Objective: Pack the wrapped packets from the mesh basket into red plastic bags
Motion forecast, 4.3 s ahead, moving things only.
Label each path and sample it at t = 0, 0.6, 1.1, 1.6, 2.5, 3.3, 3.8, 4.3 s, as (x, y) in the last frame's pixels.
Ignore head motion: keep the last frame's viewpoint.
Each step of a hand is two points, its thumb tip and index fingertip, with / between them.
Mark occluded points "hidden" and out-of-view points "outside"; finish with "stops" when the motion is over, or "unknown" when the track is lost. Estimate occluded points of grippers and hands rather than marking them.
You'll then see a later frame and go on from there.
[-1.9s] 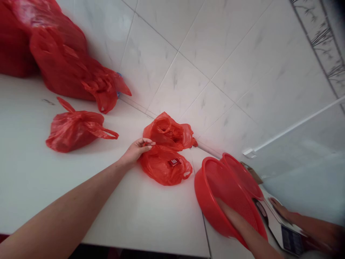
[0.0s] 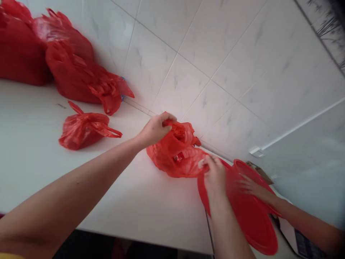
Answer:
red plastic bag: (175, 157) (179, 178) (176, 179) (172, 161) (168, 178) (168, 176) (168, 176) (172, 174)
left hand: (169, 128)/(175, 123) (150, 143)/(150, 118) (171, 182)/(177, 155) (159, 144)/(163, 145) (171, 162)/(170, 161) (164, 154)/(164, 154) (166, 163)/(168, 165) (167, 165)/(171, 164)
right hand: (206, 157)/(206, 157) (216, 188)/(232, 173) (193, 174)/(195, 162) (197, 155)/(194, 157) (173, 161)/(170, 158) (187, 159)/(173, 163) (176, 166)/(175, 156) (181, 163)/(178, 157)

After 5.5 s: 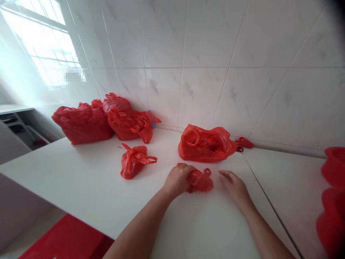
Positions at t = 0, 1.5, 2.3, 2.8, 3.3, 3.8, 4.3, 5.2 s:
red plastic bag: (199, 181) (142, 161) stops
red plastic bag: hidden hidden (222, 155) (244, 174) (219, 188) (205, 174) (212, 166) (212, 172)
left hand: (189, 179)/(196, 173) (198, 164)/(205, 152) (210, 161)/(211, 147) (204, 153)/(209, 145) (220, 181)/(216, 180) (202, 163)/(202, 163) (183, 158)/(180, 153) (191, 160)/(191, 158)
right hand: (220, 176)/(219, 172) (221, 159)/(221, 155) (235, 157)/(228, 157) (256, 163)/(244, 166) (231, 163)/(229, 169) (213, 174)/(216, 177) (254, 166)/(252, 169) (243, 167)/(248, 158)

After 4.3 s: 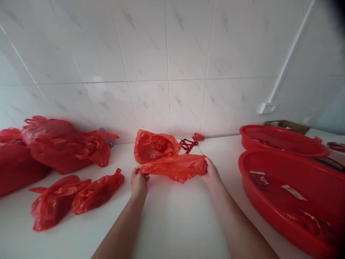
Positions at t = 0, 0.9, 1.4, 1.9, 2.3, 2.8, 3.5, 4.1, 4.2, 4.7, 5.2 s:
red plastic bag: (174, 168) (173, 174) (172, 172) (177, 176) (175, 183) (180, 183) (185, 184) (173, 179) (172, 180) (176, 176) (177, 175)
red mesh basket: (295, 200) (295, 200) (295, 200) (295, 200) (295, 200) (295, 200) (295, 200) (295, 200) (295, 200) (295, 200) (335, 212)
left hand: (146, 170)/(142, 167) (153, 170)/(154, 168) (148, 166)/(148, 167) (175, 180)/(176, 177) (166, 194)/(166, 176) (171, 179)/(171, 175) (177, 182)/(178, 182) (154, 170)/(152, 167) (154, 169)/(152, 168) (158, 173)/(156, 172) (159, 172)/(158, 173)
right hand: (202, 156)/(202, 159) (193, 160)/(195, 152) (188, 170)/(190, 165) (185, 184)/(185, 167) (183, 181)/(184, 177) (189, 168)/(193, 176) (190, 171)/(193, 168) (181, 185)/(180, 172) (181, 182)/(179, 171) (238, 183)/(238, 171) (273, 237)/(270, 218)

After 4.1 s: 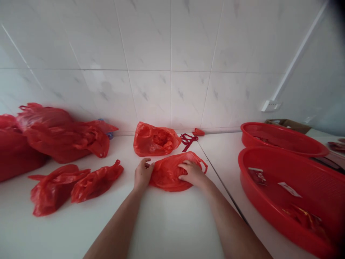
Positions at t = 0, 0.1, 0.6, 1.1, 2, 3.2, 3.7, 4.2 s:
red mesh basket: (294, 196) (294, 196) (294, 196) (329, 209) (318, 214) (257, 182) (234, 167) (212, 154)
bunch of red and gold wrapped packets: (305, 219) (305, 219) (305, 219) (305, 219) (305, 219) (263, 196) hidden hidden
left hand: (153, 162)/(151, 159) (153, 162)/(151, 161) (156, 166)/(155, 165) (158, 165)/(157, 166) (159, 166)/(157, 166) (160, 166)/(157, 166) (160, 169)/(157, 165) (155, 170)/(156, 168)
right hand: (180, 178)/(178, 166) (179, 175)/(178, 165) (238, 177)/(239, 167) (267, 229)/(264, 211) (266, 243)/(263, 227) (261, 206)/(255, 191) unknown

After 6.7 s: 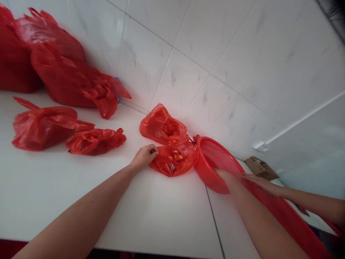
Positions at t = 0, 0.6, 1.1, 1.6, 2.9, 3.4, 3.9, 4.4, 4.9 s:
red plastic bag: (174, 160) (174, 159) (174, 159) (171, 161) (175, 160) (192, 158) (181, 164) (174, 166) (176, 157)
bunch of red and gold wrapped packets: (175, 160) (175, 160) (175, 160) (175, 160) (184, 159) hidden hidden hidden hidden
red and white wrapped packets: hidden hidden (224, 143) (185, 158) (186, 161) hidden hidden hidden hidden
left hand: (157, 153)/(157, 155) (157, 153)/(157, 155) (157, 152)/(156, 154) (156, 150)/(156, 152) (165, 152)/(160, 146) (178, 116)/(171, 108) (178, 123)/(173, 107) (170, 165)/(164, 151) (159, 147)/(161, 145)

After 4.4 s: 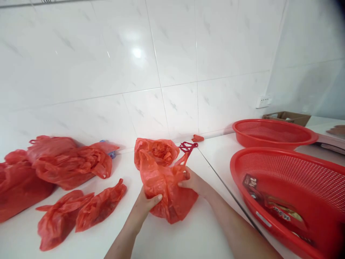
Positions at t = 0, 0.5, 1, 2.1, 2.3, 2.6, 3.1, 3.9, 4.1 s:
red plastic bag: (168, 190) (168, 178) (173, 187) (173, 204) (172, 208) (172, 211) (176, 208) (175, 206) (177, 204)
left hand: (161, 193)/(156, 179) (152, 178)/(154, 174) (161, 186)/(163, 180) (161, 185)/(163, 191) unknown
right hand: (180, 182)/(176, 168) (197, 163)/(193, 160) (194, 164)/(194, 167) (178, 173)/(178, 181) (171, 181)/(170, 183) (163, 200)/(162, 178) (169, 182)/(171, 184) (175, 188)/(173, 178) (179, 182)/(177, 182)

